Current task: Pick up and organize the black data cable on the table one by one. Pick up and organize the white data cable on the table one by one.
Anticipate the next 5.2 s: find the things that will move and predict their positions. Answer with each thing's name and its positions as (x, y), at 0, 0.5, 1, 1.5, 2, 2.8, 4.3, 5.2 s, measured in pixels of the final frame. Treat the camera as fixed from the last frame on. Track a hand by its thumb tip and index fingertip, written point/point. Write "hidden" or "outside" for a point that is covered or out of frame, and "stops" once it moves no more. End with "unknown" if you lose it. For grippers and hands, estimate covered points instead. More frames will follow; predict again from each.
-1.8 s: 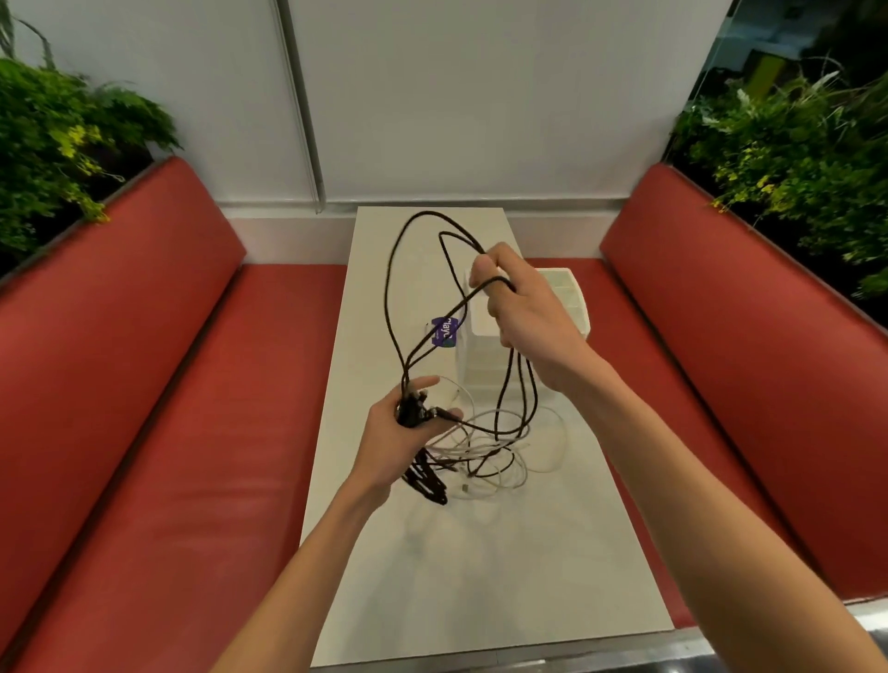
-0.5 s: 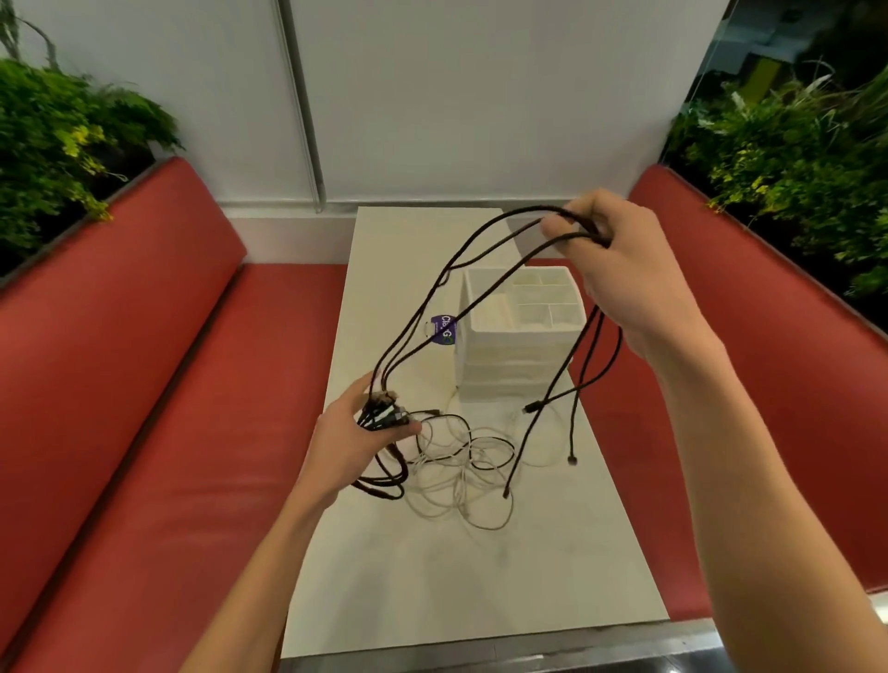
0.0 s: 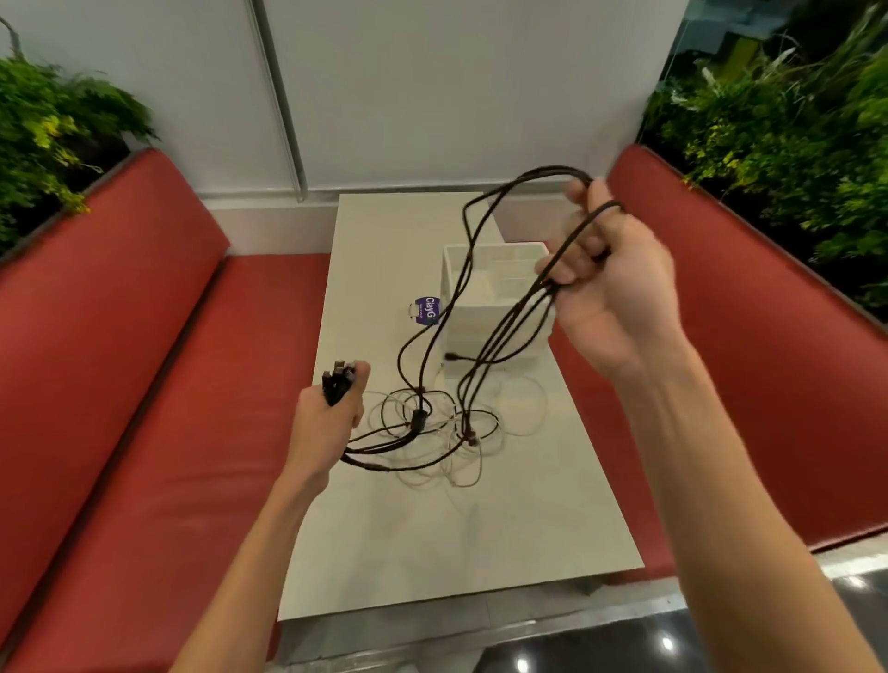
bundle of black cables: (437, 368) (500, 464) outside outside outside (467, 536) (425, 510) (425, 499)
white data cable: hidden hidden (518, 418) (518, 418) (518, 418) (518, 418) (535, 453) (526, 391)
left hand: (364, 362)/(351, 414) (485, 492)/(442, 537) outside outside outside (472, 517)/(467, 529) (433, 487)/(426, 515) (428, 458)/(421, 482)
right hand: (587, 198)/(564, 196) (602, 292)/(584, 288) (651, 644)/(643, 653) outside outside (458, 491)/(447, 484) (492, 412)/(490, 405) (515, 314)/(541, 293)

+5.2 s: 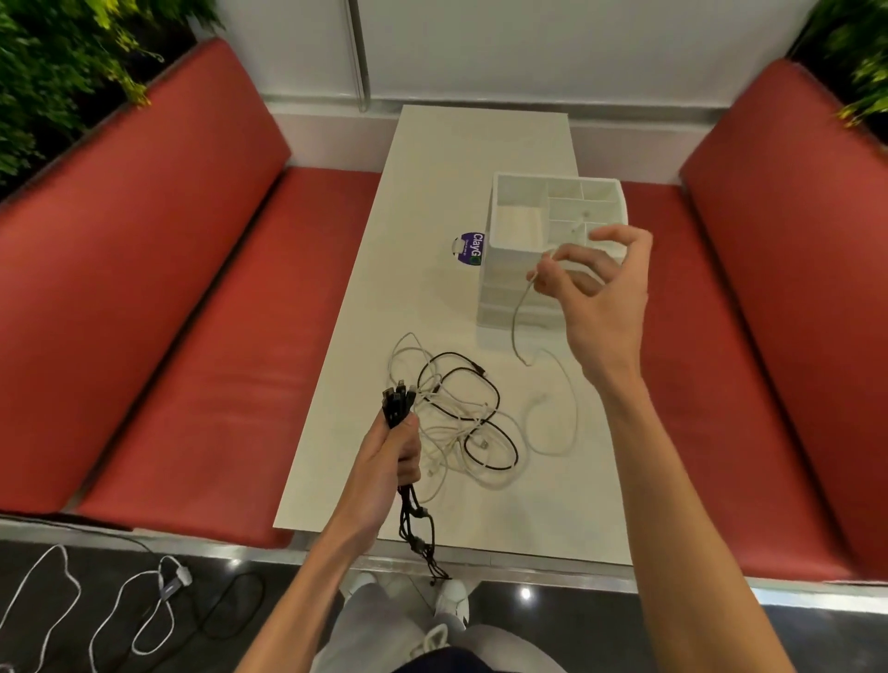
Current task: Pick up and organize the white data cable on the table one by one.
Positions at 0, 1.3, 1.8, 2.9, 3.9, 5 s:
bundle of black cables: (405, 458) (417, 442) (409, 431) (403, 448) (374, 465) (357, 462)
white data cable: (544, 361) (492, 412) (519, 400) (479, 542) (427, 550) (415, 526)
white data cable: (465, 437) (465, 437) (465, 437) (465, 437) (464, 429) (525, 323)
left hand: (417, 414)/(404, 439) (419, 391)/(418, 439) (409, 376)/(401, 432) (397, 392)/(392, 443) (373, 414)/(369, 464) (347, 405)/(349, 460)
right hand: (547, 265)/(587, 243) (519, 386)/(511, 380) (477, 422)/(480, 380) (481, 528)/(481, 537) (486, 401)/(490, 414) (589, 168)/(606, 172)

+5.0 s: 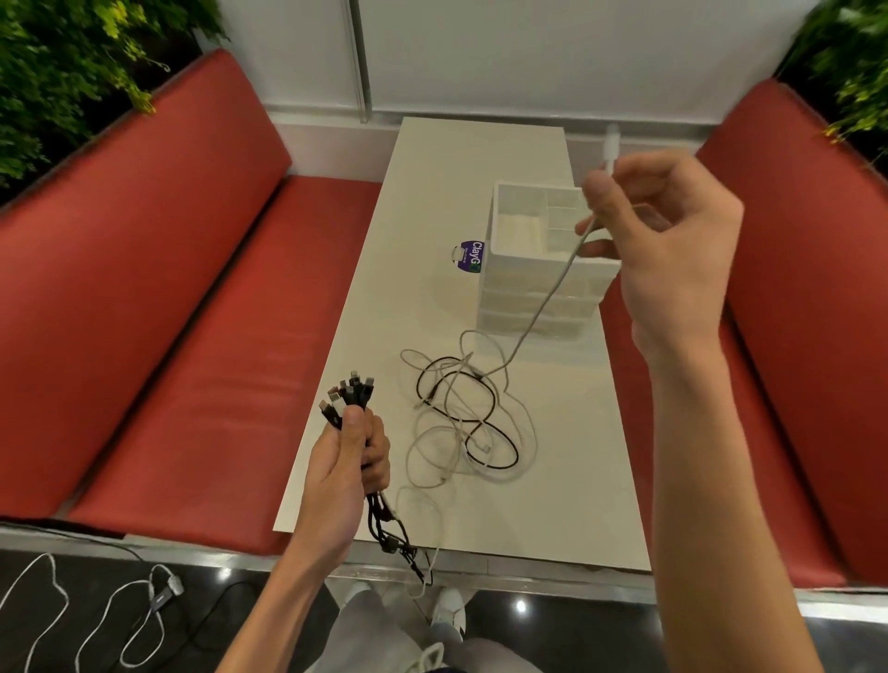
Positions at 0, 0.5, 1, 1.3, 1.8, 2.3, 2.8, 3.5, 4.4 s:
bundle of black cables: (365, 458) (385, 446) (405, 442) (407, 439) (395, 420) (366, 408) (375, 433) (420, 441) (404, 433)
white data cable: (534, 319) (454, 387) (428, 409) (419, 401) (435, 397) (452, 417) (482, 402) (455, 353) (349, 408)
left hand: (357, 401)/(357, 456) (379, 381)/(382, 424) (409, 394)/(428, 386) (418, 390)/(433, 381) (383, 361)/(409, 391) (348, 345)/(351, 398) (396, 365)/(375, 407) (483, 384)/(479, 389) (449, 353)/(436, 381)
right hand: (594, 174)/(609, 178) (454, 368)/(451, 353) (413, 401)/(417, 391) (412, 401)/(423, 393) (430, 451)/(459, 445) (479, 414)/(475, 413) (494, 326)/(472, 311) (477, 292)/(466, 293) (459, 362)/(460, 361)

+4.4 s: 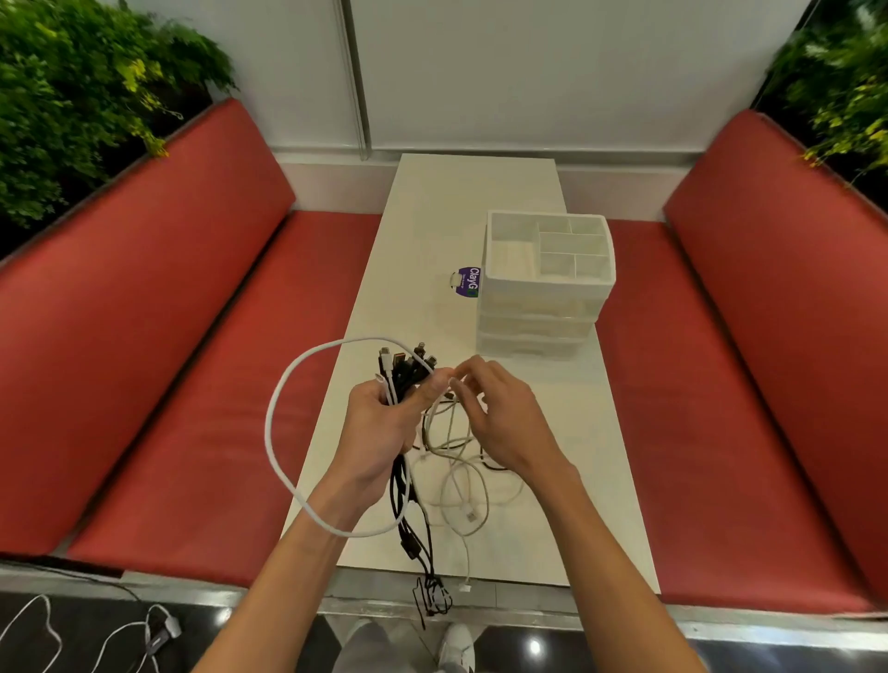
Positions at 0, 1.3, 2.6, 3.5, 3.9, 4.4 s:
bundle of black cables: (402, 451) (407, 444) (433, 445) (416, 445) (406, 444) (392, 449)
white data cable: (347, 423) (502, 339) (482, 407) (485, 425) (487, 435) (479, 433)
left hand: (444, 371)/(434, 400) (452, 382)/(454, 373) (461, 361)/(478, 377) (442, 379)/(422, 389) (433, 384)/(405, 399) (421, 383)/(396, 399)
right hand: (456, 381)/(457, 381) (498, 291)/(494, 288) (508, 404)/(489, 406) (520, 448)/(523, 449) (520, 441)/(530, 455) (477, 511)/(474, 486)

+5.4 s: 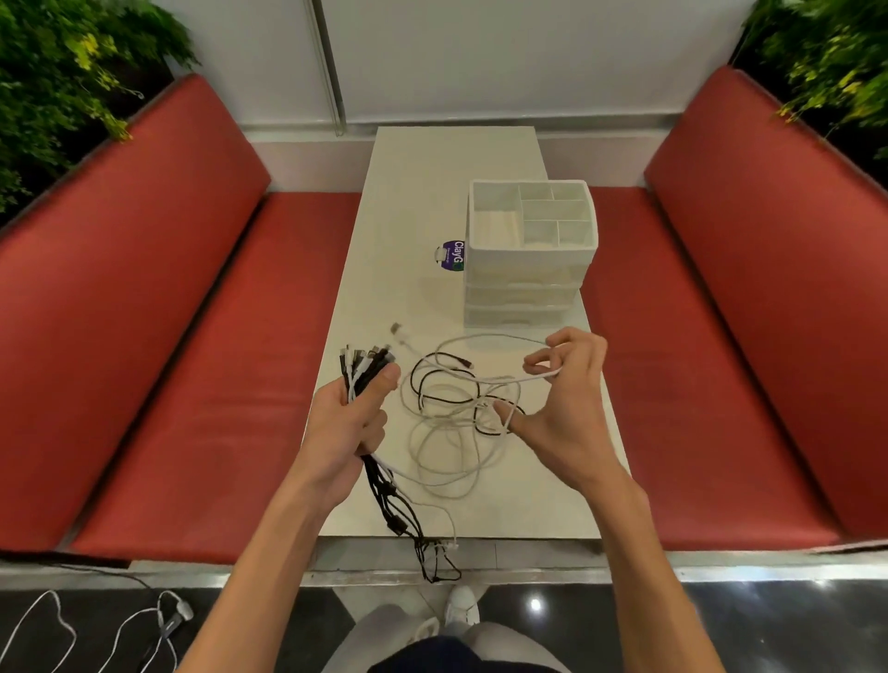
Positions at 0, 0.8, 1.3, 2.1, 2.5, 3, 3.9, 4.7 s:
bundle of black cables: (369, 444) (216, 642) (237, 641) (366, 495) (381, 476) (412, 471) (392, 463) (372, 463)
white data cable: (479, 382) (381, 660) outside hidden hidden hidden hidden hidden
off-white data cable: hidden (395, 531) (395, 531) (451, 439) (465, 414) (469, 454) (478, 444) (492, 385)
left hand: (398, 373)/(380, 391) (234, 531)/(196, 588) (262, 542)/(225, 606) (388, 447)/(354, 485) (386, 436)/(372, 459) (416, 424)/(423, 447) (393, 411)/(405, 431) (363, 408)/(380, 427)
right hand: (496, 406)/(540, 363) (488, 593)/(498, 624) (463, 611)/(468, 581) (468, 469)/(464, 470) (534, 381)/(538, 366) (460, 422)/(463, 403) (493, 527)/(468, 483) (535, 298)/(527, 282)

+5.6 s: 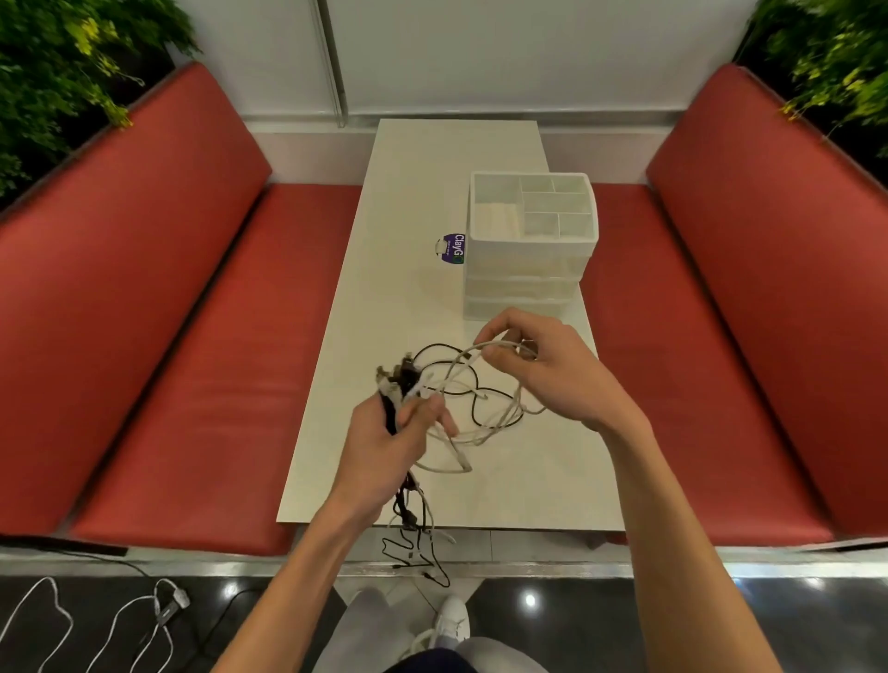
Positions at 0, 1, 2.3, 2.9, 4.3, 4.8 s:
bundle of black cables: (402, 451) (333, 449) (301, 459) (296, 456) (318, 474) (329, 477)
off-white data cable: (472, 402) (452, 411) (474, 397) (509, 413) (495, 436) (494, 434)
left hand: (438, 396)/(446, 429) (359, 409)/(309, 423) (331, 426)/(279, 446) (314, 428)/(272, 440) (337, 451)/(303, 452) (339, 426)/(336, 451)
right hand: (483, 348)/(480, 348) (512, 367)/(516, 350) (539, 354)/(525, 348) (580, 365)/(570, 355) (565, 389)/(561, 390) (436, 424)/(436, 411)

